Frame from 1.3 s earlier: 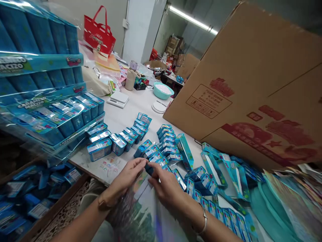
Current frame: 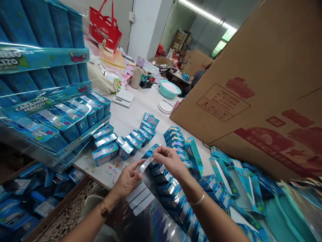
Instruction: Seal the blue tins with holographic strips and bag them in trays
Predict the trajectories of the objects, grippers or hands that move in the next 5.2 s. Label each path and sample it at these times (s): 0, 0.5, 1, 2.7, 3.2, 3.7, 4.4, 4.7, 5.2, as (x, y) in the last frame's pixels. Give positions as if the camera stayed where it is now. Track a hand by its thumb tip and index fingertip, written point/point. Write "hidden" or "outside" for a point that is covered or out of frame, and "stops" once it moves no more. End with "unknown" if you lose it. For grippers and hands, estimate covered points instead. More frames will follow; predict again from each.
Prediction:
holographic sticker sheet: (151, 218) (152, 202) (155, 202) (216, 147) (289, 173) outside hidden hidden hidden
holographic strip: (146, 163) (148, 154) (150, 152) hidden hidden hidden hidden hidden hidden
blue cardboard tray: (194, 157) (194, 157) (194, 157) (194, 157) (194, 157) (194, 157) (182, 162) (135, 184) (140, 191)
left hand: (142, 171)/(145, 163) (146, 156)/(145, 166) (148, 155)/(146, 166) unknown
right hand: (152, 153)/(154, 157) (154, 147)/(154, 150) (154, 148)/(153, 143) (220, 144)/(217, 144) (313, 176)/(312, 176) (267, 183)/(265, 174) (233, 227)/(220, 222) (148, 229)/(149, 224) (187, 177)/(180, 165)

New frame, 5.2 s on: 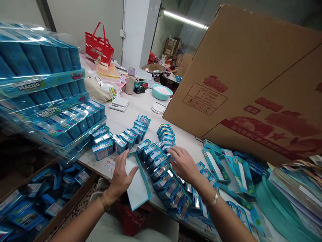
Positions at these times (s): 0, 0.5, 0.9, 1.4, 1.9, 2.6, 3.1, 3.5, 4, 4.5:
blue cardboard tray: (136, 182) (138, 185) (138, 185) (138, 185) (138, 185) (138, 191) (135, 184) (137, 185) (137, 184) (137, 182)
bunch of four blue tins: (151, 155) (154, 154) (153, 153) (145, 151) (133, 168) (135, 170) (136, 162) (139, 165) (138, 162) (139, 161)
pair of blue tins: (162, 177) (162, 177) (162, 177) (162, 177) (162, 177) (162, 177) (162, 177) (162, 177) (157, 172) (157, 178)
left hand: (136, 164)/(130, 150) (148, 139)/(147, 140) (143, 134)/(149, 138) (134, 129)/(141, 133) unknown
right hand: (171, 162)/(164, 153) (167, 158)/(156, 143) (161, 163)/(153, 146) (152, 169)/(145, 146) (141, 186)/(132, 162) (145, 182)/(137, 159) (134, 182)/(139, 155) (172, 184)/(161, 164) (166, 181)/(156, 164) (162, 185)/(151, 164)

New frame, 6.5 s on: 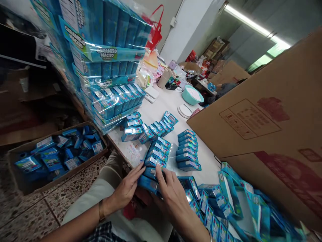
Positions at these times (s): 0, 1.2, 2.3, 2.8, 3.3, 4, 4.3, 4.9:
blue cardboard tray: (152, 173) (163, 174) (180, 150) (193, 150) stops
blue cardboard tray: hidden hidden (246, 197) (246, 197) (245, 195) (156, 181) (155, 169) (170, 164)
bunch of four blue tins: (158, 153) (171, 154) (188, 139) (192, 136) stops
pair of blue tins: (150, 179) (160, 179) (179, 151) (192, 148) stops
left hand: (136, 180)/(145, 167) (145, 182)/(146, 162) (165, 155)/(170, 145) (165, 156)/(163, 142) unknown
right hand: (155, 188)/(156, 165) (137, 186)/(154, 156) unknown

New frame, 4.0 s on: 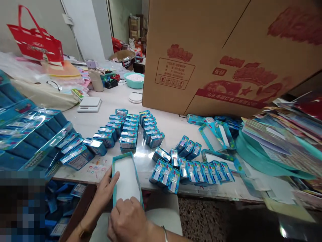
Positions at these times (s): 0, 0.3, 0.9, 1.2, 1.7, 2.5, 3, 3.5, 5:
blue cardboard tray: (126, 180) (123, 171) (125, 158) stops
bunch of three blue tins: (166, 175) (166, 175) (166, 175) (164, 175) (134, 162) (118, 164) (120, 168) (121, 165) (121, 165)
blue tin: (162, 155) (162, 155) (162, 155) (162, 155) (162, 155) (162, 155) (162, 155) (162, 155) (123, 139)
pair of blue tins: (179, 163) (179, 163) (179, 163) (179, 163) (179, 163) (179, 163) (179, 163) (179, 163) (140, 145)
right hand: (108, 219)/(114, 215) (103, 195)/(109, 190) (173, 196)/(165, 180) (174, 179)/(167, 166) (138, 176)/(134, 159) (118, 177)/(132, 160) (111, 188)/(126, 159) (132, 193)/(144, 160) (141, 152)/(143, 133)

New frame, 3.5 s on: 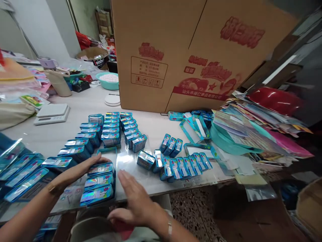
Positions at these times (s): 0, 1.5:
blue tin: (146, 160) (98, 150)
pair of blue tins: (163, 164) (118, 154)
right hand: (114, 210)/(123, 170) (120, 162)/(119, 141)

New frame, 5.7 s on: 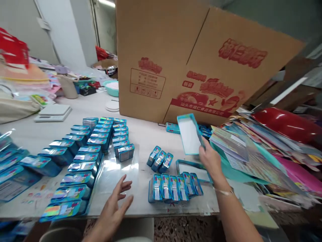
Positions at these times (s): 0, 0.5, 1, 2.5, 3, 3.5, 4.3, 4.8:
blue cardboard tray: (190, 134) (123, 192) (122, 199) stops
row of six blue tins: (176, 187) (176, 187) (176, 187) (157, 191) (125, 184) (125, 185) (125, 187) (123, 196)
left hand: (130, 195)/(126, 175) (121, 190)/(110, 176) (156, 194)/(151, 180) (138, 145)/(146, 157) (113, 143)/(125, 148) unknown
right hand: (200, 150)/(201, 140) (130, 210)/(136, 193) (187, 203)/(205, 178) (148, 212)/(184, 206) (115, 208)/(145, 196) unknown

